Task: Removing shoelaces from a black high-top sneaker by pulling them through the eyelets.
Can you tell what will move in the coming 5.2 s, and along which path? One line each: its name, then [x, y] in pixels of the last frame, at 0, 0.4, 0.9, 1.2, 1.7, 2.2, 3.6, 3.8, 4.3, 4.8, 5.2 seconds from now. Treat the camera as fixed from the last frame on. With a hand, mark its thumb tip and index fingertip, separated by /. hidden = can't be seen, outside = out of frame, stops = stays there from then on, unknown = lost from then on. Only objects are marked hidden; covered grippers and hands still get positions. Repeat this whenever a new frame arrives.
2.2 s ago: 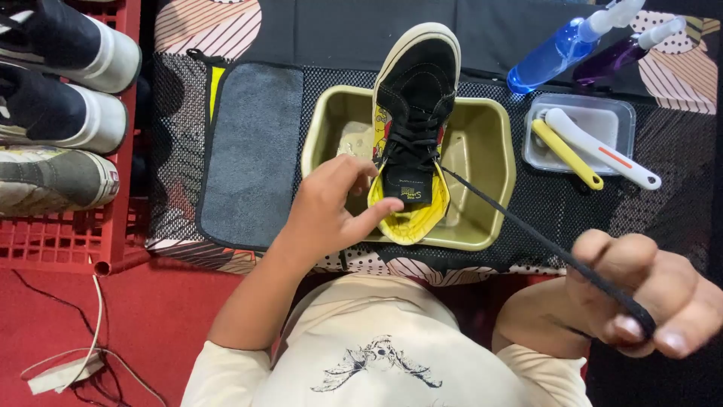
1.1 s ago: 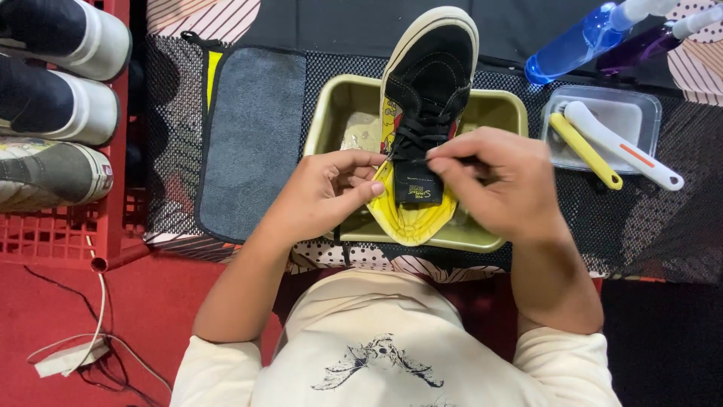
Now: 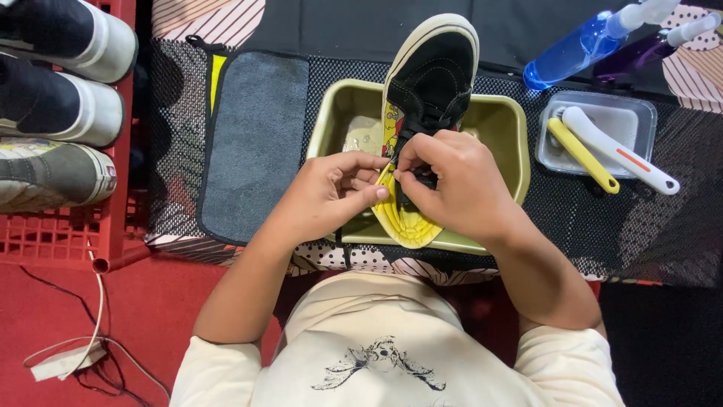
black high-top sneaker with yellow lining: [425, 123] [426, 123] [426, 125] [424, 127] [426, 126] [426, 125] [429, 124] [430, 124] [434, 122] stops
black shoelace: [421, 127] [424, 124] [423, 137] [422, 142] [423, 141] [423, 140] [427, 140] [428, 140] [437, 137] [450, 147] [443, 124]
left hand: [382, 190]/[387, 165] [369, 177]/[388, 166] [376, 171]/[382, 172] [356, 179]/[354, 179] [258, 206]/[261, 219] [199, 231]/[199, 236] [378, 171]/[382, 167] [378, 171]/[384, 167] [432, 167]/[416, 161] [441, 168]/[431, 164] [436, 162]/[438, 160]
right hand: [403, 174]/[404, 170] [403, 177]/[404, 172] [433, 189]/[447, 191] [447, 194]/[453, 206] [457, 190]/[463, 206] [455, 190]/[463, 206] [467, 159]/[466, 161] [473, 161]/[471, 163] [461, 161]/[458, 161] [463, 160]/[461, 162] [458, 160]/[457, 155]

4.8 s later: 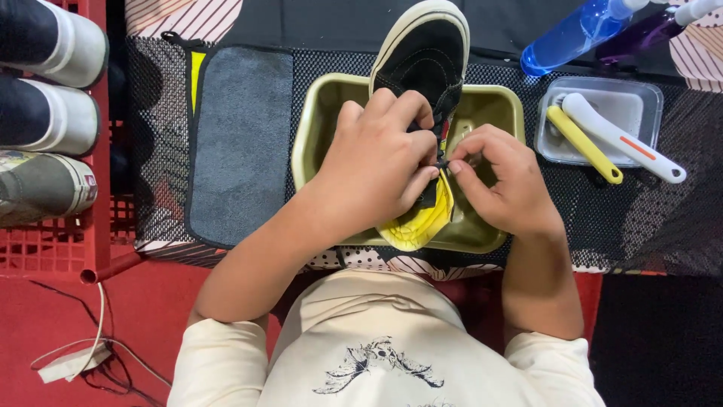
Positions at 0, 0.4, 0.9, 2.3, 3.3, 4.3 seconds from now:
black high-top sneaker with yellow lining: [427, 113] [422, 116] [419, 117] [415, 118] stops
black shoelace: [439, 145] [431, 120] [423, 119] [419, 139] [403, 137] [403, 139]
left hand: [430, 167]/[419, 164] [424, 162]/[427, 159] [431, 158]/[416, 183] [398, 168]/[423, 119] [371, 166]/[363, 169] [362, 178]/[360, 177]
right hand: [454, 157]/[451, 159] [448, 158]/[447, 153] [448, 169]/[436, 158] [423, 164]/[424, 163] [402, 167]/[409, 166] [410, 164]/[416, 163]

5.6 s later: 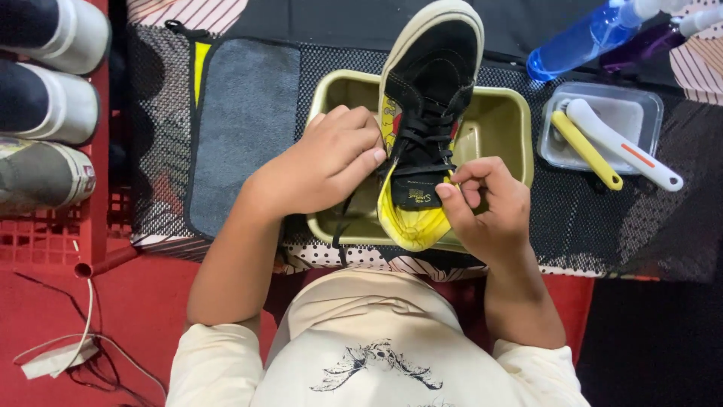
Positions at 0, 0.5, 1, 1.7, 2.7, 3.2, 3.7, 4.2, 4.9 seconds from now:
black shoelace: [421, 138] [422, 138] [421, 140] [425, 139] [427, 130] stops
left hand: [380, 154]/[366, 164] [297, 177]/[275, 203] [79, 298]/[109, 299] [421, 207]/[434, 203] [437, 179]/[441, 171] [440, 179]/[442, 159] [444, 178]/[450, 161] [445, 179]/[451, 158] [438, 179]/[452, 158]
right hand: [443, 182]/[456, 179] [443, 181]/[455, 180] [443, 182]/[454, 182] [454, 198]/[473, 179] [457, 201]/[471, 180] [457, 201]/[470, 180] [450, 205]/[470, 180] [464, 180]/[464, 183] [468, 180]/[466, 185]

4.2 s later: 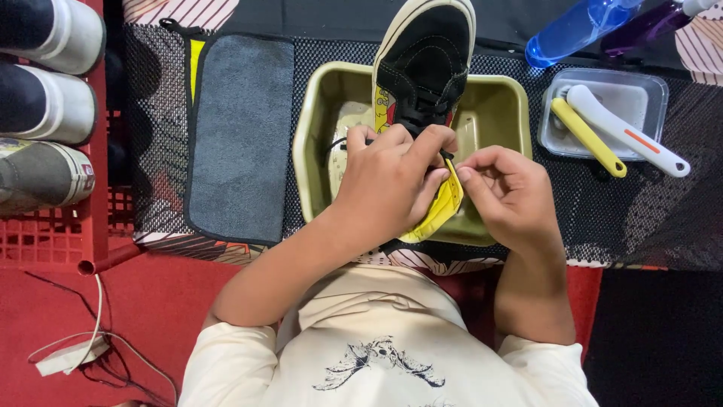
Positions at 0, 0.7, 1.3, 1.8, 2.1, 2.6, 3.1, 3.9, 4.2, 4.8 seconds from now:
black shoelace: [423, 115] [425, 118] [425, 118] [428, 118] [432, 118] [436, 125] [436, 124] stops
left hand: [441, 171]/[446, 148] [434, 171]/[447, 149] [431, 172]/[449, 149] [423, 161]/[441, 145] [408, 165]/[433, 145] [405, 162]/[428, 144] [410, 160]/[428, 146] stops
right hand: [461, 171]/[461, 175] [465, 171]/[464, 176] [469, 172]/[464, 174] [495, 181]/[491, 189] [536, 192]/[532, 200] [599, 207]/[591, 220] [596, 176]/[594, 171] [503, 182]/[502, 202] [497, 173]/[499, 188] [470, 172]/[468, 181]

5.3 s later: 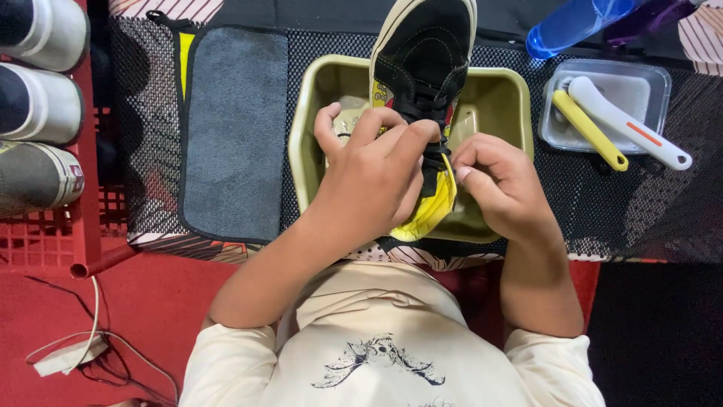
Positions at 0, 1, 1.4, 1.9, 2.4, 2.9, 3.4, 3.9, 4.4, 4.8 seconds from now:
black shoelace: [429, 113] [418, 126] [417, 126] [416, 128] [418, 127] [418, 127] [415, 125] stops
left hand: [408, 163]/[431, 134] [381, 184]/[374, 161] [384, 185]/[371, 166] [387, 193]/[369, 176] [386, 197]/[366, 176] [379, 200]/[356, 171] [370, 196]/[346, 159] [371, 199]/[347, 162] [374, 202]/[350, 165] [376, 204]/[352, 167]
right hand: [462, 171]/[464, 183] [475, 169]/[472, 187] [523, 203]/[530, 227] [697, 328]/[619, 316] [698, 306]/[698, 292] [537, 194]/[558, 201] [419, 176]/[403, 180] [398, 168]/[391, 180] stops

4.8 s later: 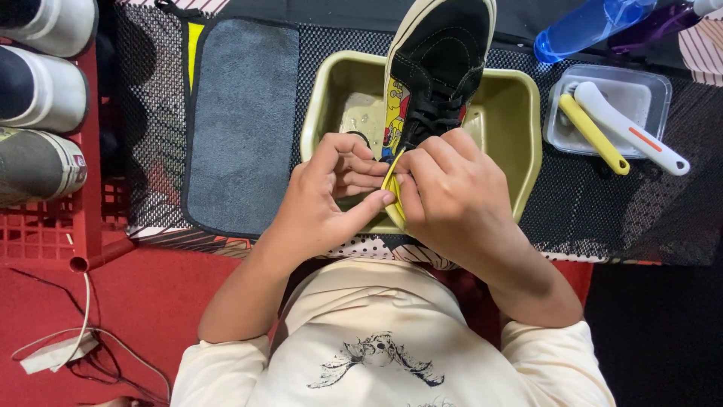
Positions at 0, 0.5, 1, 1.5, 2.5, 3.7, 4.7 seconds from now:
black shoelace: [430, 119] [431, 120] [431, 116] [432, 113] [431, 111] [426, 136] [432, 136]
left hand: [389, 200]/[367, 163] [393, 204]/[370, 167] [395, 205]/[374, 170] [379, 182]/[373, 153] [382, 184]/[370, 147] [365, 170]/[345, 155] [368, 173]/[352, 163]
right hand: [407, 165]/[410, 178] [406, 167]/[405, 182] [405, 173]/[408, 169] [401, 172]/[411, 164] [403, 172]/[417, 166] [417, 225]/[463, 249] [448, 182]/[486, 182]

